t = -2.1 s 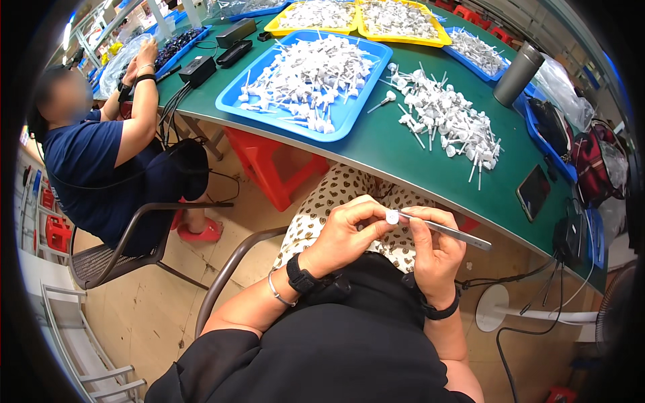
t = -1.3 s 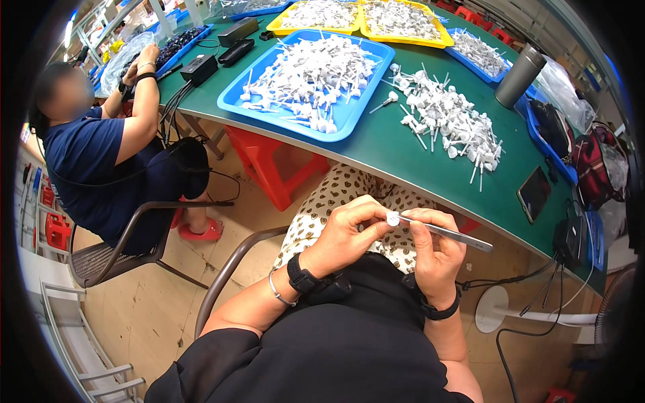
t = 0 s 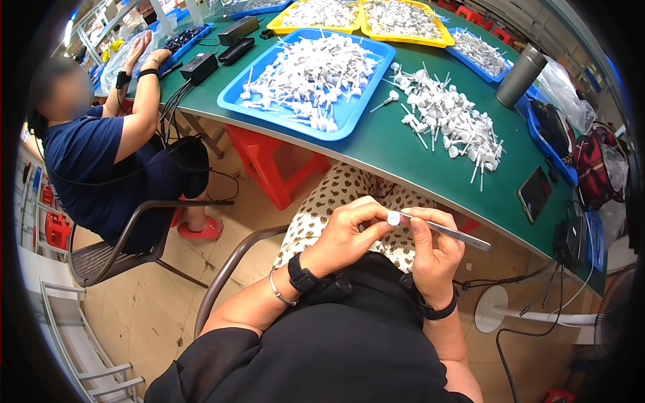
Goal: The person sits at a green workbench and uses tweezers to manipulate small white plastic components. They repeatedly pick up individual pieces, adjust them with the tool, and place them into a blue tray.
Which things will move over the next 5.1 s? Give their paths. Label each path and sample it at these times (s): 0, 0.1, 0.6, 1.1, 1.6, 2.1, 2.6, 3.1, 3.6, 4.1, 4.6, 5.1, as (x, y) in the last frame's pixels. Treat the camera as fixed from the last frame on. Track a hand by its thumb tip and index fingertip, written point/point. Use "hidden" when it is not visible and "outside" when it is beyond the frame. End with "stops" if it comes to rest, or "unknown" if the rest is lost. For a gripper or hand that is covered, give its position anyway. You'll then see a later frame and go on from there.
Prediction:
metal tweezers: (445, 230) (445, 230) (444, 228) (442, 229) (444, 228) (442, 225) (442, 227) (442, 226) (444, 225) (442, 226) (445, 218) (456, 220)
right hand: (411, 220)/(413, 214) (411, 220)/(413, 214) (411, 219)/(413, 214) (408, 221)/(411, 216) (408, 221)/(411, 216) (408, 220)/(410, 216) (409, 219)/(410, 211) (408, 218)/(409, 212) (412, 216)/(413, 210) (411, 217)/(411, 213) (414, 216)/(410, 214) (430, 214)/(429, 205)

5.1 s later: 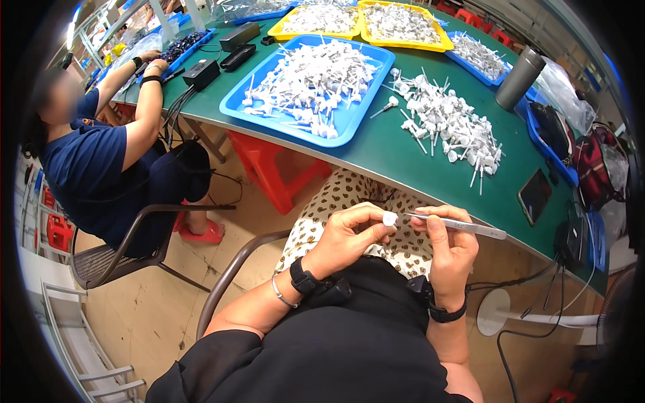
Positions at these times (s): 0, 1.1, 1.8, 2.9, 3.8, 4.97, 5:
metal tweezers: (456, 224) (467, 220) (469, 221) (434, 172) (454, 189) (522, 210) (521, 210)
left hand: (388, 227)/(394, 222) (324, 80)/(319, 64) unknown
right hand: (430, 218)/(429, 209) (445, 212)/(442, 207) (446, 214)/(443, 209) (408, 175)/(397, 170) (438, 186)/(426, 185) (521, 202)/(510, 200) (521, 202)/(510, 200)

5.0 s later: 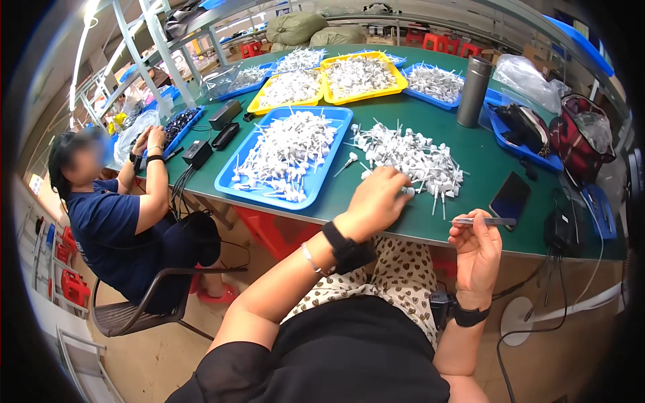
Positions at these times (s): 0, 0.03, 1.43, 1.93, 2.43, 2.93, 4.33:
metal tweezers: (485, 222) (485, 221) (473, 223) (470, 223) (466, 224) (461, 224) (469, 221)
white plastic stemmed component: hidden hidden hidden (401, 160) (376, 166) (336, 143) (402, 172)
left hand: (405, 196)/(404, 187) (409, 197)/(407, 188) (415, 201)/(415, 196) (404, 170)/(407, 160) (378, 176)/(383, 160) (334, 148)/(346, 145) (402, 176)/(409, 175)
right hand: (482, 214)/(471, 215) (482, 214)/(471, 215) (472, 216)/(461, 217) (469, 217)/(458, 219) (468, 218)/(456, 218) (462, 218)/(452, 219) (470, 215)/(457, 222)

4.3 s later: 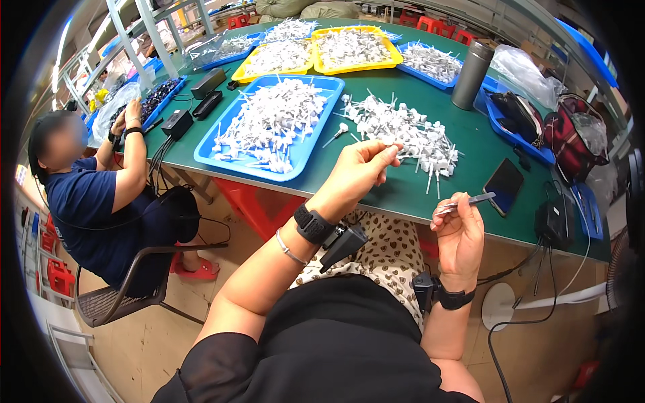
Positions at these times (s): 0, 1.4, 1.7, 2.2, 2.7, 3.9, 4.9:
metal tweezers: (466, 203) (459, 204) (435, 212) (412, 227) (408, 232) stops
white plastic stemmed component: (397, 146) (396, 160) (371, 188) (359, 228) (360, 234) stops
left hand: (398, 150)/(404, 150) (399, 171)/(404, 171) (372, 202)/(379, 194) (359, 237)/(365, 227) (358, 239)/(361, 230) stops
right hand: (467, 196)/(453, 202) (461, 195)/(450, 199) (431, 209)/(418, 204) (393, 227)/(387, 218) (378, 231)/(375, 224) stops

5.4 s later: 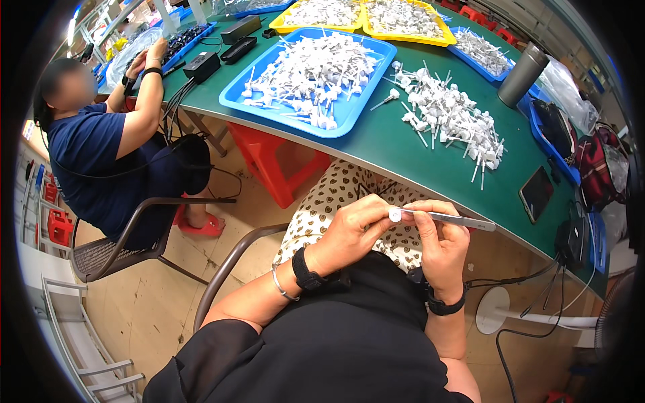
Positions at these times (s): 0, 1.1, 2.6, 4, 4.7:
metal tweezers: (448, 219) (451, 218) (438, 226) (461, 213) (457, 211)
left hand: (393, 221)/(402, 212) (394, 221)/(401, 212) (393, 224)/(398, 217) (392, 214)/(403, 205) (390, 218)/(396, 196)
right hand: (416, 213)/(414, 208) (420, 214)/(417, 208) (408, 219)/(409, 214) (442, 208)/(438, 199) (439, 206)/(434, 199)

